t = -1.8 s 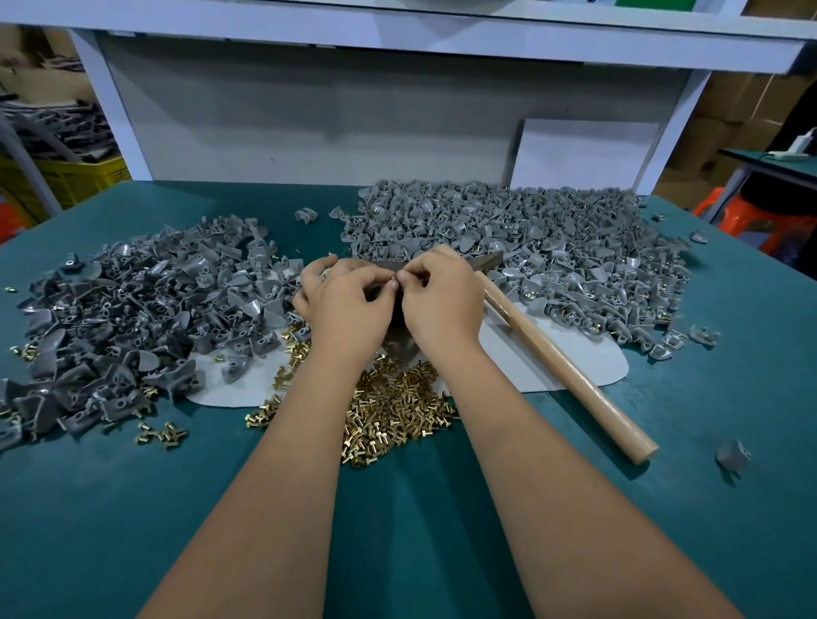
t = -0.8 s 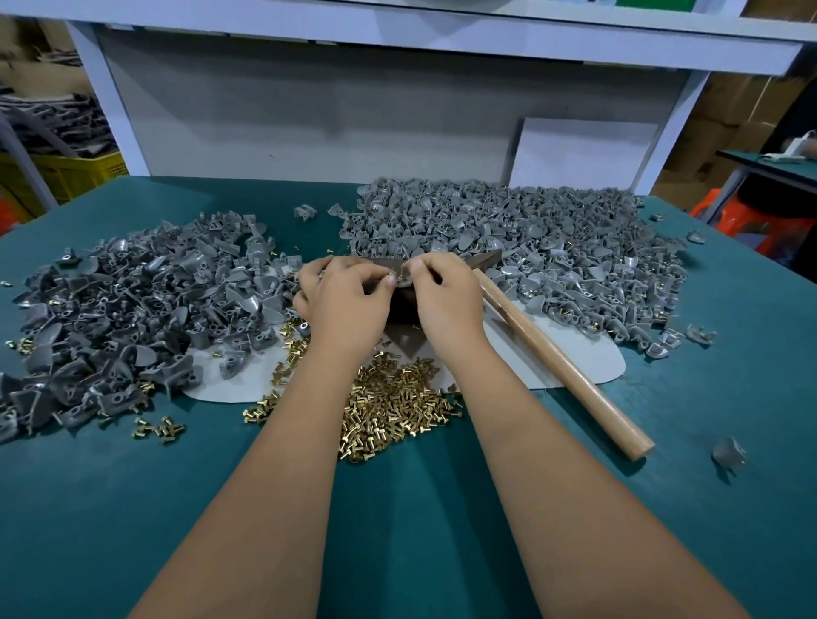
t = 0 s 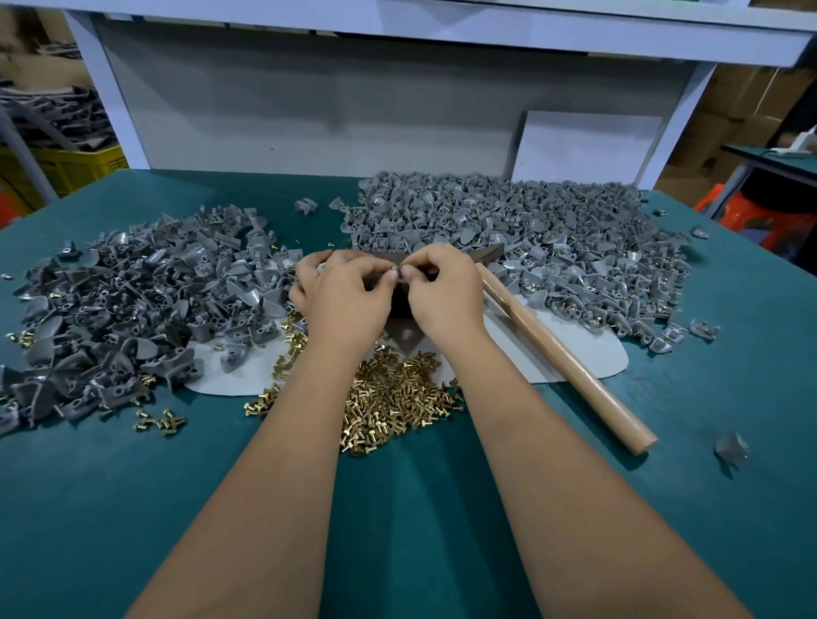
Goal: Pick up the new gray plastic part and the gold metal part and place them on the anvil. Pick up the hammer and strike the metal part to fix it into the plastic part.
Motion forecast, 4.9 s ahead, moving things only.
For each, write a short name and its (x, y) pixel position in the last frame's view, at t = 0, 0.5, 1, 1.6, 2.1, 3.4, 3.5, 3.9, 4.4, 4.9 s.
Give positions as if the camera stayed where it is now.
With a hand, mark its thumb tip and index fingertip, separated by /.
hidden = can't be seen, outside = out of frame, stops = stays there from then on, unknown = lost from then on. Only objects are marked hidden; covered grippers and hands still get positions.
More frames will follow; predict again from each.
wooden-handled hammer: (551, 347) (551, 347) (551, 347) (551, 347) (552, 325) (533, 325) (533, 322) (529, 323) (546, 329) (559, 345)
right hand: (406, 267)/(398, 270) (418, 247)/(404, 267) (406, 257)/(403, 270) (454, 251)/(443, 238) (510, 296)/(523, 287) (487, 285)/(479, 256) (485, 281)/(478, 255) (482, 277)/(479, 250) (508, 280)/(506, 273) (455, 261)/(458, 250)

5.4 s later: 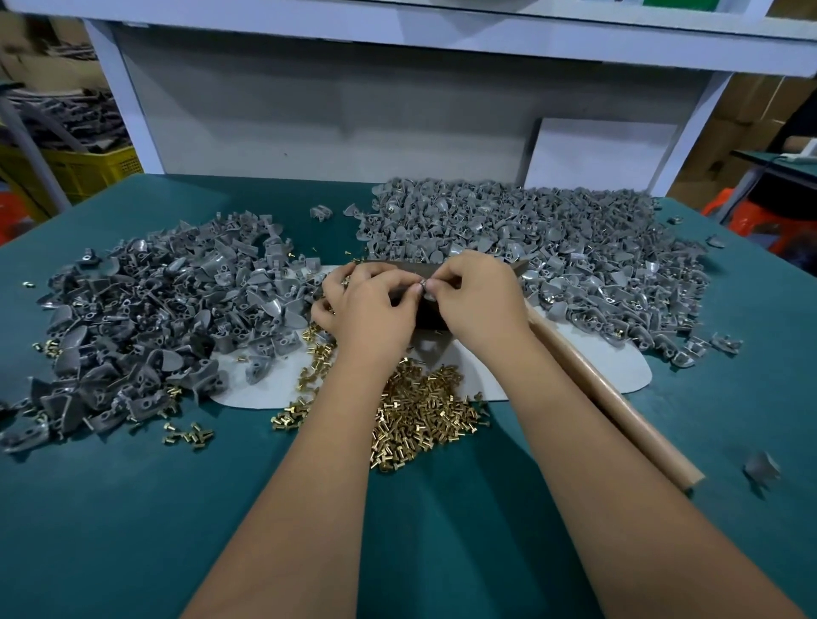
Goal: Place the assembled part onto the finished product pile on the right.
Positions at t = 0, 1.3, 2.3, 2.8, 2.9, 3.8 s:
wooden-handled hammer: (585, 373) (565, 286) (588, 295) (580, 312) (584, 326) (585, 287)
right hand: (429, 276)/(427, 286) (519, 263)/(508, 216) (513, 265)/(463, 203) (499, 277)/(469, 206) (500, 290)/(456, 229) (515, 256)/(477, 170)

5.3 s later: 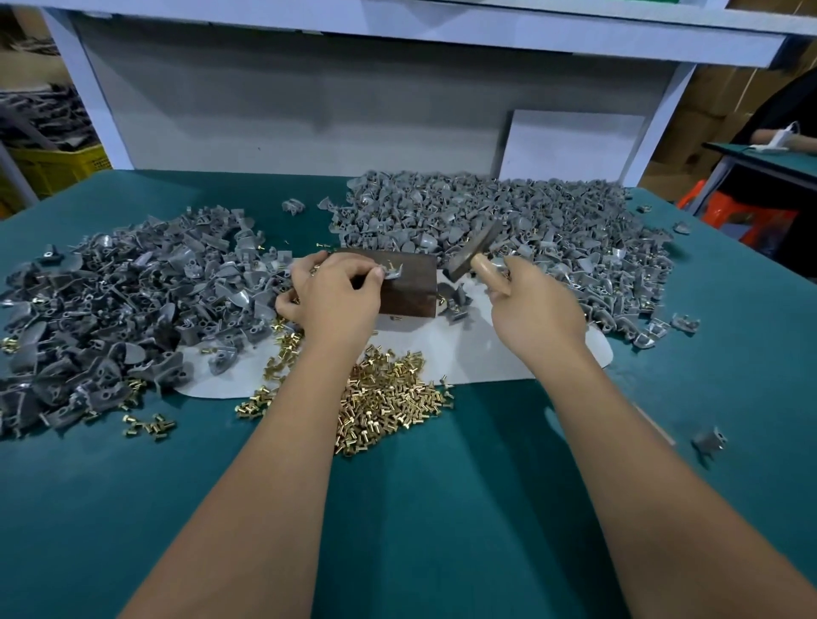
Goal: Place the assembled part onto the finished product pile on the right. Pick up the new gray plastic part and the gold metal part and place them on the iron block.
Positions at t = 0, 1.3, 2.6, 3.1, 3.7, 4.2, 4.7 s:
wooden-handled hammer: (549, 329) (553, 353) stops
small gray plastic part: (392, 272) (389, 271) (286, 216) (259, 219) (324, 249) (389, 277) (393, 278)
left hand: (374, 263)/(380, 270) (385, 263)/(386, 267) (276, 230)/(283, 225) (248, 231)/(254, 225) (325, 244)/(330, 243) (374, 268)/(374, 272) (378, 275)/(384, 276)
right hand: (504, 290)/(505, 284) (399, 250)/(402, 261) (345, 297)/(330, 282) (282, 373)/(274, 346) (384, 261)/(384, 263) (407, 263)/(402, 264) (415, 268)/(401, 257)

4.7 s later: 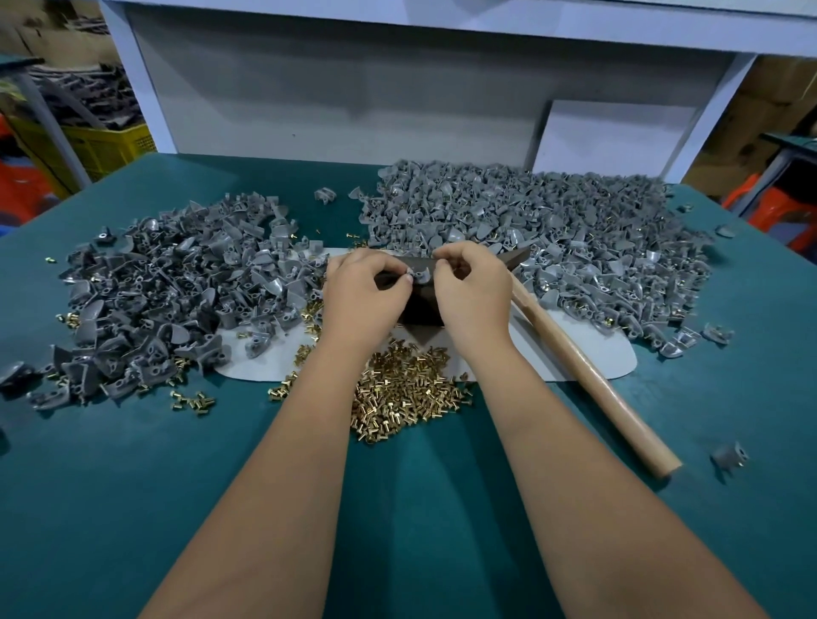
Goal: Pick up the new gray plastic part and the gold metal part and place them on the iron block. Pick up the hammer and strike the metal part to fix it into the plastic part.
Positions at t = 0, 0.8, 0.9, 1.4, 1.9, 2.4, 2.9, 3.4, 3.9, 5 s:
wooden-handled hammer: (577, 360) (577, 360) (577, 360) (577, 360) (577, 360) (577, 360) (577, 360) (577, 360) (572, 356) (558, 311)
right hand: (442, 266)/(429, 254) (424, 268)/(417, 269) (423, 268)/(417, 270) (418, 267)/(411, 271) (423, 271)/(416, 274) (441, 259)/(421, 257) (419, 271)/(417, 277) (422, 272)/(421, 277) (515, 287)/(530, 275) (478, 263)/(455, 203)

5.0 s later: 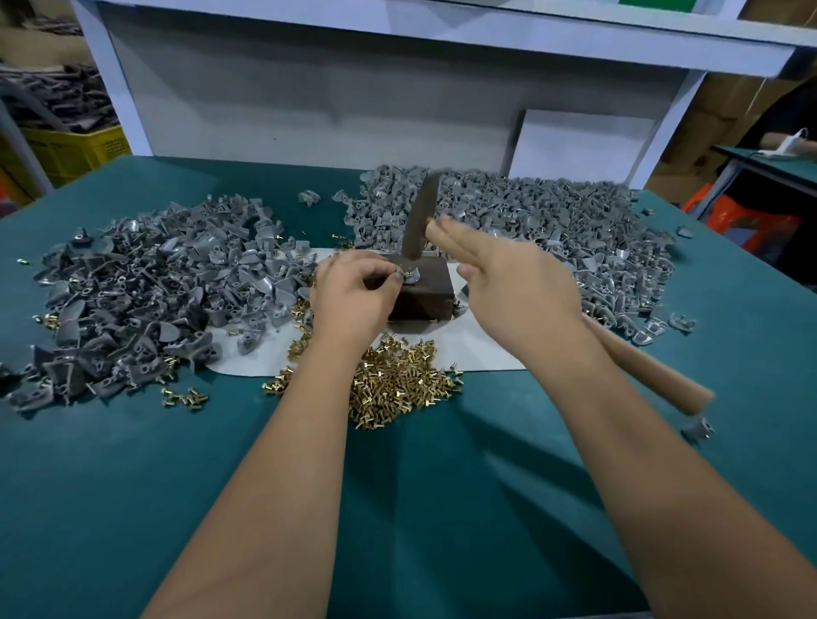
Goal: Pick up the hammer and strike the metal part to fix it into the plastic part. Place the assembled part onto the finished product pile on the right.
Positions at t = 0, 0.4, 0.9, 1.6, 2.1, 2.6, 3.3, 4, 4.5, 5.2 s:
wooden-handled hammer: (543, 296) (537, 305) (543, 308) (547, 318) (562, 348) (558, 358) (558, 358) (556, 355) (549, 294) (530, 298)
right hand: (465, 256)/(443, 200) (457, 266)/(429, 208) (463, 268)/(435, 206) (501, 267)/(494, 233) (492, 276)/(493, 271) (402, 251)/(408, 267) (410, 256)/(412, 273) (490, 300)/(508, 291) (461, 241)/(446, 218) (438, 247)/(416, 204)

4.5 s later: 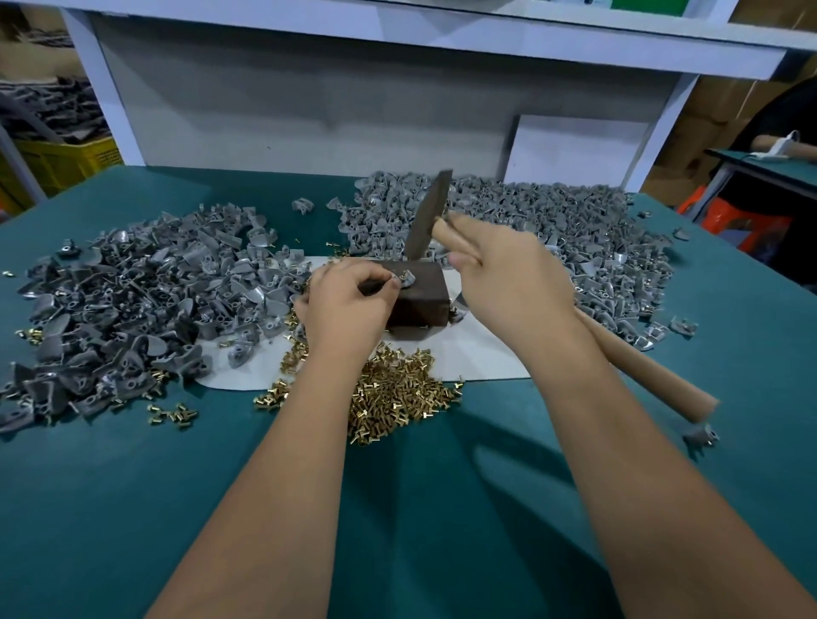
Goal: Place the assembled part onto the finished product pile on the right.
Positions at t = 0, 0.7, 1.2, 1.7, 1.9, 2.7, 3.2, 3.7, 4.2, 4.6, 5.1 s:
wooden-handled hammer: (549, 303) (530, 307) (533, 317) (562, 355) (564, 357) (564, 357) (564, 357) (564, 357) (564, 357) (560, 356) (556, 319)
right hand: (457, 248)/(442, 225) (434, 255)/(410, 211) (468, 255)/(458, 236) (493, 282)/(499, 278) (437, 263)/(436, 261) (405, 263)/(399, 276) (407, 272)/(399, 271) (406, 271)/(399, 278) (407, 272)/(400, 278) (499, 277)/(501, 274) (516, 280)/(526, 277)

